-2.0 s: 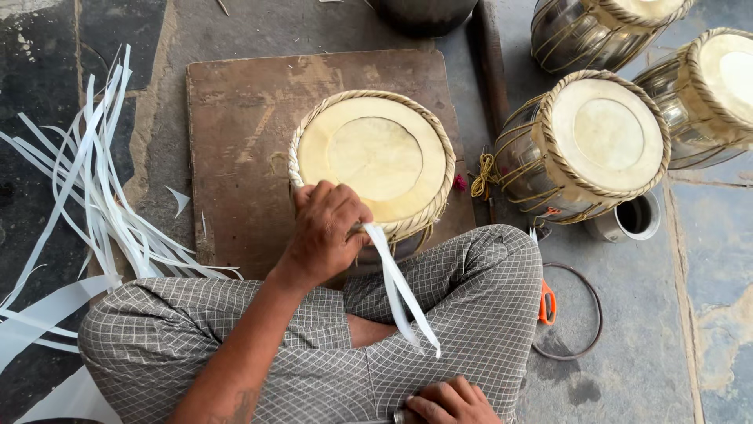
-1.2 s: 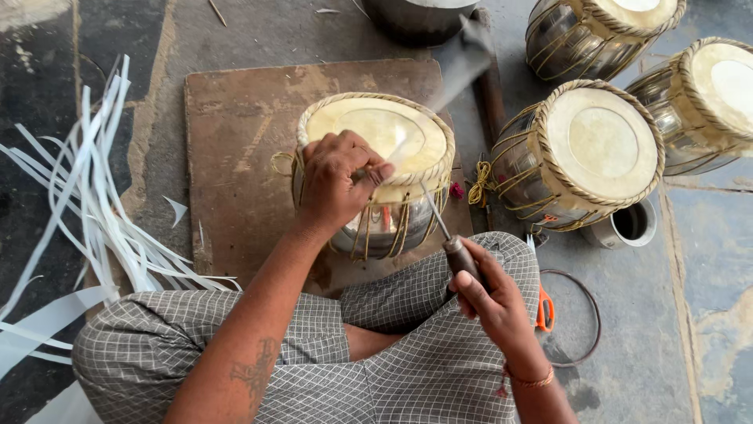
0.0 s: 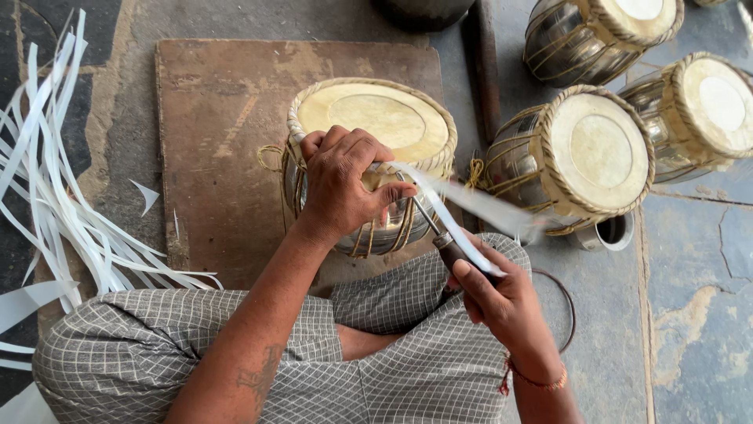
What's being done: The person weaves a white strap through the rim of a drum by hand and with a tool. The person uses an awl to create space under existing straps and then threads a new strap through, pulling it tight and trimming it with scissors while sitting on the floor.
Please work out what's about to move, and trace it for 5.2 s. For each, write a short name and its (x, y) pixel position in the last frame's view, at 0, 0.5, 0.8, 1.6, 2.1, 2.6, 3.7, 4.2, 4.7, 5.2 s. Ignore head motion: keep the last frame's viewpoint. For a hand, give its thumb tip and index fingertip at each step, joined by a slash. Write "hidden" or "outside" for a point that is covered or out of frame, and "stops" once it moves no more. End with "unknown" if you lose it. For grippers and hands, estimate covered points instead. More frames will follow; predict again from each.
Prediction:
tabla drum with braided rim: (372, 161) (358, 134) (353, 124) (418, 241) (416, 246) (400, 223) (407, 217) (413, 213) (420, 201) (415, 176)
wooden-handled awl: (447, 247) (440, 214) (404, 213) (419, 302) (419, 302) (419, 302) (419, 302) (419, 302) (418, 282) (434, 323)
white strap: (433, 198) (405, 168) (379, 71) (452, 272) (455, 254) (430, 235) (430, 233) (447, 231) (453, 214) (436, 207)
left hand: (419, 197)/(386, 162) (395, 159)/(366, 137) (397, 133)/(373, 125) (444, 287)/(441, 283) (449, 297)/(442, 284) (434, 270)/(418, 265) (434, 266)/(414, 267) (446, 273)/(425, 274) (455, 251)/(439, 246) (434, 188)/(433, 178)
right hand: (460, 263)/(455, 229) (427, 213)/(427, 182) (393, 217)/(406, 184) (479, 322)/(464, 320) (473, 293)/(472, 284) (457, 278)/(462, 245) (444, 278)/(445, 267) (444, 273)/(446, 265) (417, 311)/(439, 280) (456, 364)/(452, 325)

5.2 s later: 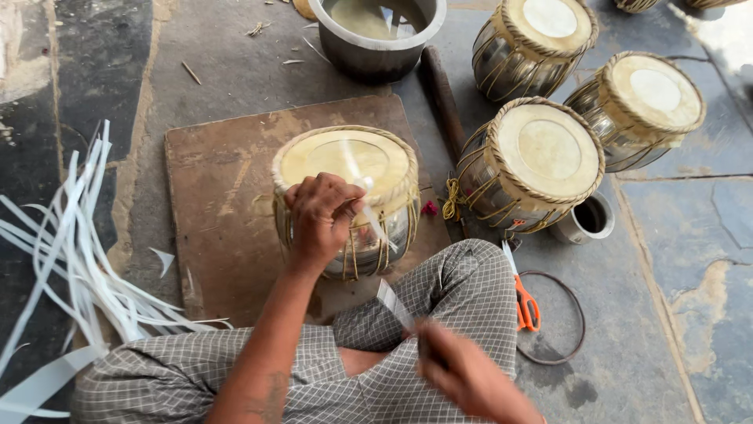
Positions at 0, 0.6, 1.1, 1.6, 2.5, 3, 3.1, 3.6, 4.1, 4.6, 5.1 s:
tabla drum with braided rim: (347, 194) (361, 207) (339, 180) (338, 162) (335, 188) (330, 179) (329, 178) (336, 180) (326, 176) (328, 175) (333, 188)
wooden-handled awl: (424, 339) (451, 410) (451, 410) (446, 364) (437, 275) (410, 235) (409, 235) (418, 240) (403, 233) (387, 235) (374, 255)
white strap: (371, 218) (392, 247) (386, 205) (380, 182) (364, 221) (356, 163) (355, 164) (360, 162) (341, 157) (338, 155) (353, 177)
left hand: (366, 202)/(363, 194) (382, 242)/(377, 226) (357, 209)/(347, 190) (356, 183)/(349, 164) (351, 190)/(338, 180) (360, 189)/(336, 171) (360, 190)/(336, 172) (380, 199)/(350, 177) (362, 189)/(334, 175) (359, 187)/(332, 173) (361, 198)/(348, 193)
right hand: (418, 360)/(410, 323) (395, 263)/(404, 266) (367, 225)/(371, 226) (359, 211)/(369, 211) (436, 287)/(431, 263) (401, 246)/(400, 210) (401, 246)/(400, 210) (410, 250)/(410, 213) (393, 244)/(396, 214) (388, 237)/(378, 216) (356, 272)/(370, 229)

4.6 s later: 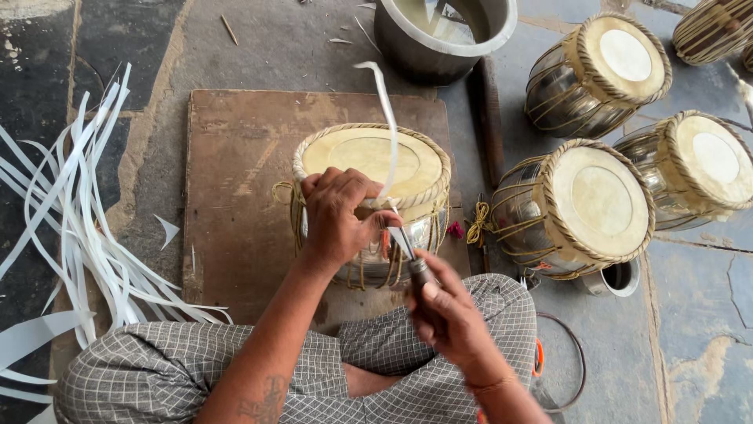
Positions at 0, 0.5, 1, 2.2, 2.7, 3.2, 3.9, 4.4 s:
tabla drum with braided rim: (372, 198) (378, 218) (407, 274) (403, 276) (406, 274) (404, 273) (404, 268) (404, 253)
wooden-handled awl: (420, 274) (405, 306) hidden (420, 391) (420, 391) (420, 391) (420, 391) (444, 338)
white strap: (389, 177) (405, 210) (443, 396) (404, 318) (401, 316) (402, 315) (415, 314) (423, 304)
left hand: (408, 221)/(376, 195) (410, 238)/(394, 227) (421, 338)/(432, 337) (427, 336)/(422, 326) (420, 331)/(413, 326) (418, 330)/(413, 323) (432, 334)/(417, 325) (430, 288)/(423, 270)
right hand: (430, 288)/(417, 255) (383, 324)/(409, 273) (427, 341)/(415, 350) (453, 329)/(469, 295) (455, 336)/(457, 319) (442, 335)/(443, 324) (421, 353)/(437, 339) (435, 380)/(443, 335)

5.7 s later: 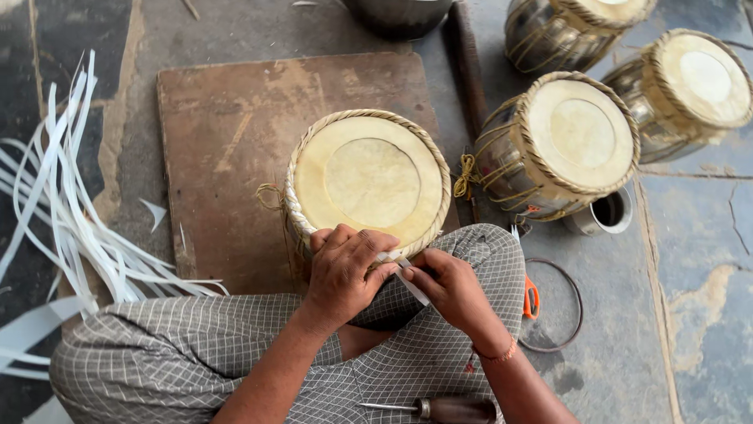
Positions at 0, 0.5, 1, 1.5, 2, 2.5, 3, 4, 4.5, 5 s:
tabla drum with braided rim: (367, 191) (361, 183) (363, 183) (362, 182) (363, 184) (367, 190) (369, 194) (372, 199) (380, 184) (373, 173)
wooden-handled awl: (442, 409) (442, 409) (442, 409) (442, 409) (442, 409) (442, 409) (463, 363) (477, 216) (637, 104) (469, 182)
white strap: (407, 274) (407, 275) (399, 273) (400, 287) (398, 296) (399, 298) (417, 289) (400, 303) stops
left hand: (396, 268)/(393, 242) (388, 258)/(384, 245) (390, 265)/(386, 242) (388, 265)/(384, 240) (395, 269)/(387, 245) (401, 270)/(391, 253) (401, 274)/(392, 255) (394, 283)/(384, 235) (396, 270)/(391, 232) (374, 219)/(379, 206)
right hand: (405, 270)/(414, 271) (418, 268)/(420, 272) (400, 271)/(410, 269) (387, 278)/(411, 283) (390, 282)/(401, 281) (391, 289)/(403, 288) (440, 384)/(440, 363) (462, 251)/(478, 207) (645, 137)/(645, 141) (508, 118)/(499, 105)

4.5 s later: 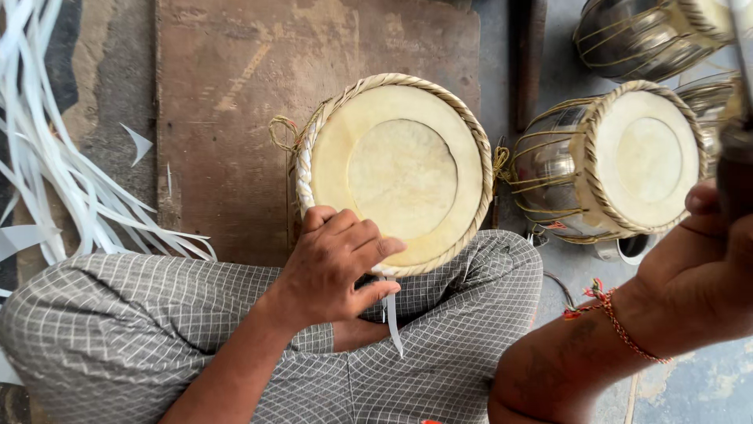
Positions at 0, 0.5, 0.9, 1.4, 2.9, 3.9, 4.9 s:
tabla drum with braided rim: (392, 177) (387, 161) (382, 166) (384, 166) (390, 201) stops
wooden-handled awl: (737, 159) (496, 192) (439, 182) (389, 191) (417, 235) (417, 235) (402, 197)
white strap: (392, 316) (392, 316) (392, 316) (392, 316) (365, 299) (352, 300) (341, 290)
left hand: (392, 290)/(397, 247) (380, 228)/(389, 211) (381, 219)/(386, 197) (365, 209)/(370, 183) (367, 316)/(367, 319) (364, 310)/(370, 303) (350, 284)/(353, 279)
right hand: (747, 211)/(741, 213) (583, 143)/(571, 120) (471, 127)/(485, 120) (394, 128)/(407, 112) (379, 332)/(375, 340) (384, 326)/(394, 300) (386, 196)/(419, 145)

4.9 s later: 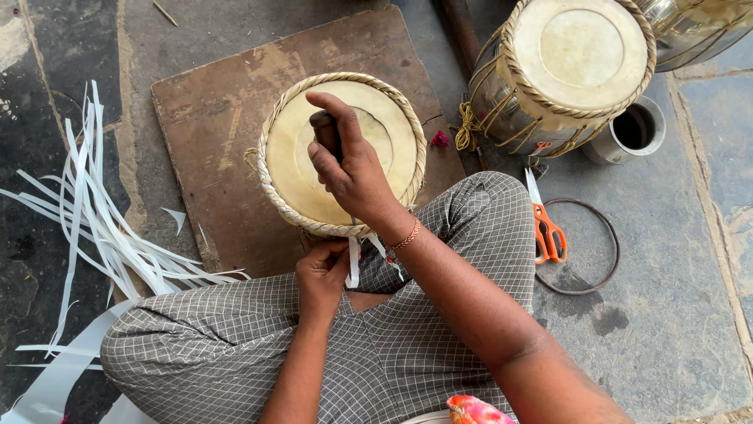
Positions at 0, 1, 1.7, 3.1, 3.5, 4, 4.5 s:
tabla drum with braided rim: (342, 159) (327, 160) (326, 163) (329, 153) (329, 146) (334, 154) (326, 134)
wooden-handled awl: (331, 144) outside (405, 356) (364, 266) (369, 263) (396, 150) (349, 103)
white strap: (354, 261) (350, 239) (362, 240) (362, 209) (363, 194) (367, 210) hidden
left hand: (352, 249)/(354, 245) (339, 236)/(349, 224) (345, 240)/(339, 221) (354, 232)/(339, 221) (351, 222)/(338, 214) (357, 214)/(349, 202) (355, 185)/(353, 187)
right hand: (314, 145)/(318, 96) outside (357, 204)/(363, 205) (378, 278)/(380, 255) (391, 278)/(377, 255) (402, 176)/(426, 92) (369, 77)/(385, 56)

